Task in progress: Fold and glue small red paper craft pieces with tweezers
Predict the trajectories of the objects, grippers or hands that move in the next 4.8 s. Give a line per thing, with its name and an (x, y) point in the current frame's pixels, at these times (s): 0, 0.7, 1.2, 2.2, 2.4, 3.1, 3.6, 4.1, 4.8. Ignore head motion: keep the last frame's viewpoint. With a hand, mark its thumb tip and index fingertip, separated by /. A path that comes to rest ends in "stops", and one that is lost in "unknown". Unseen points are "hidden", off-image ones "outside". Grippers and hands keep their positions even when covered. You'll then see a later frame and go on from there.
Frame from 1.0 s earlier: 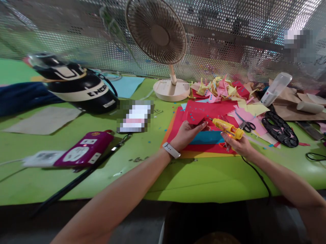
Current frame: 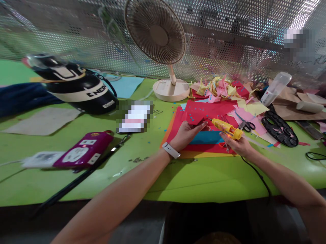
red folded paper craft with blue dots: (196, 119) (196, 120) (196, 121) (190, 117) (187, 115) (183, 113) stops
yellow hot glue gun: (226, 128) (226, 129) (252, 132) (279, 136) (279, 136) (276, 138) stops
metal tweezers: hidden hidden hidden (229, 126) (229, 126) (237, 116) (228, 111) (223, 111) (220, 114)
left hand: (208, 124)/(207, 124) (208, 124)/(206, 124) (209, 124)/(206, 124) (202, 117)/(201, 118) (198, 115)/(198, 116) (195, 112)/(194, 115) stops

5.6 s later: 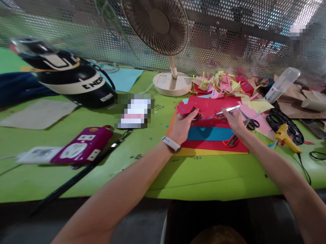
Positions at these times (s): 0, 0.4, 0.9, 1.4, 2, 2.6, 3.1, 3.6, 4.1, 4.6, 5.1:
metal tweezers: (228, 110) (227, 110) (226, 110) (229, 109) (223, 111) (223, 111) (223, 111) (222, 112) (223, 112) (221, 111) (220, 110)

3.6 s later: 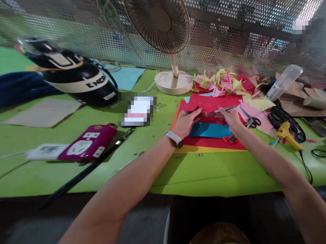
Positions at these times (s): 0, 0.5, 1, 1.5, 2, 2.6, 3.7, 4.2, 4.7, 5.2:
right hand: (218, 107)/(218, 112) (219, 106)/(217, 112) (218, 106)/(217, 110) (217, 106)/(216, 111) (215, 107)/(214, 112) (217, 107)/(215, 114) (212, 113)/(212, 116) unknown

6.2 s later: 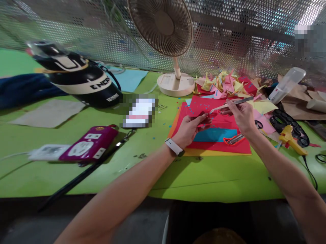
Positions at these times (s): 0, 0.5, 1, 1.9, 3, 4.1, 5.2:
left hand: (208, 114)/(208, 116) (208, 115)/(206, 115) (210, 117)/(206, 116) (207, 116)/(204, 116) (210, 120)/(209, 120) stops
right hand: (225, 99)/(223, 105) (227, 97)/(223, 108) (226, 99)/(223, 110) (222, 105)/(221, 108) (225, 102)/(225, 103) (224, 106)/(224, 105) (228, 101)/(227, 103)

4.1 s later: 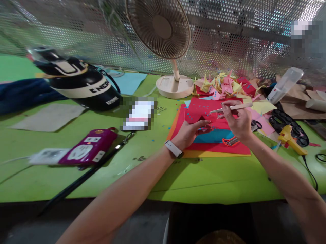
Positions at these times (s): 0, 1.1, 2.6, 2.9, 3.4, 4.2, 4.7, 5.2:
metal tweezers: (231, 108) (228, 107) (228, 108) (228, 107) (229, 108) (230, 107) (229, 108) (236, 102)
right hand: (222, 107)/(222, 106) (226, 102)/(225, 104) (227, 103)/(225, 105) (227, 102)/(225, 104) (227, 102)/(226, 104) (228, 101)/(227, 103) (227, 102)/(226, 104) (235, 96)/(232, 100)

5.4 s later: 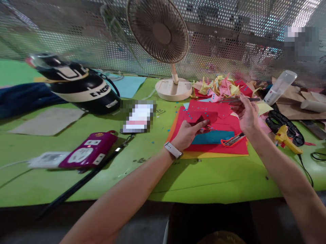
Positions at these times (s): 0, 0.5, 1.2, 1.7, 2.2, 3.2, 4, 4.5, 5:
red folded paper craft with blue dots: (200, 118) (198, 119) (198, 119) (186, 105) (191, 114) (197, 118) (201, 121) stops
yellow hot glue gun: (286, 140) (286, 140) (286, 140) (286, 140) (286, 140) (282, 136) (233, 125) stops
metal tweezers: (239, 100) (246, 113) (226, 121) (226, 121) (226, 122) (232, 127) hidden hidden hidden
left hand: (209, 122)/(207, 121) (209, 121)/(208, 120) (208, 121)/(207, 120) (198, 112)/(196, 109) (205, 117)/(203, 117) (207, 120)/(206, 120) (211, 122)/(209, 124) (212, 123)/(210, 126) (213, 124)/(211, 125)
right hand: (241, 93)/(235, 99) (241, 111)/(238, 111) (232, 127)/(227, 125) (233, 128)/(228, 125) (232, 127)/(227, 124) (281, 143)/(284, 138) (227, 131)/(227, 129) (227, 133)/(225, 131) (226, 133)/(225, 134)

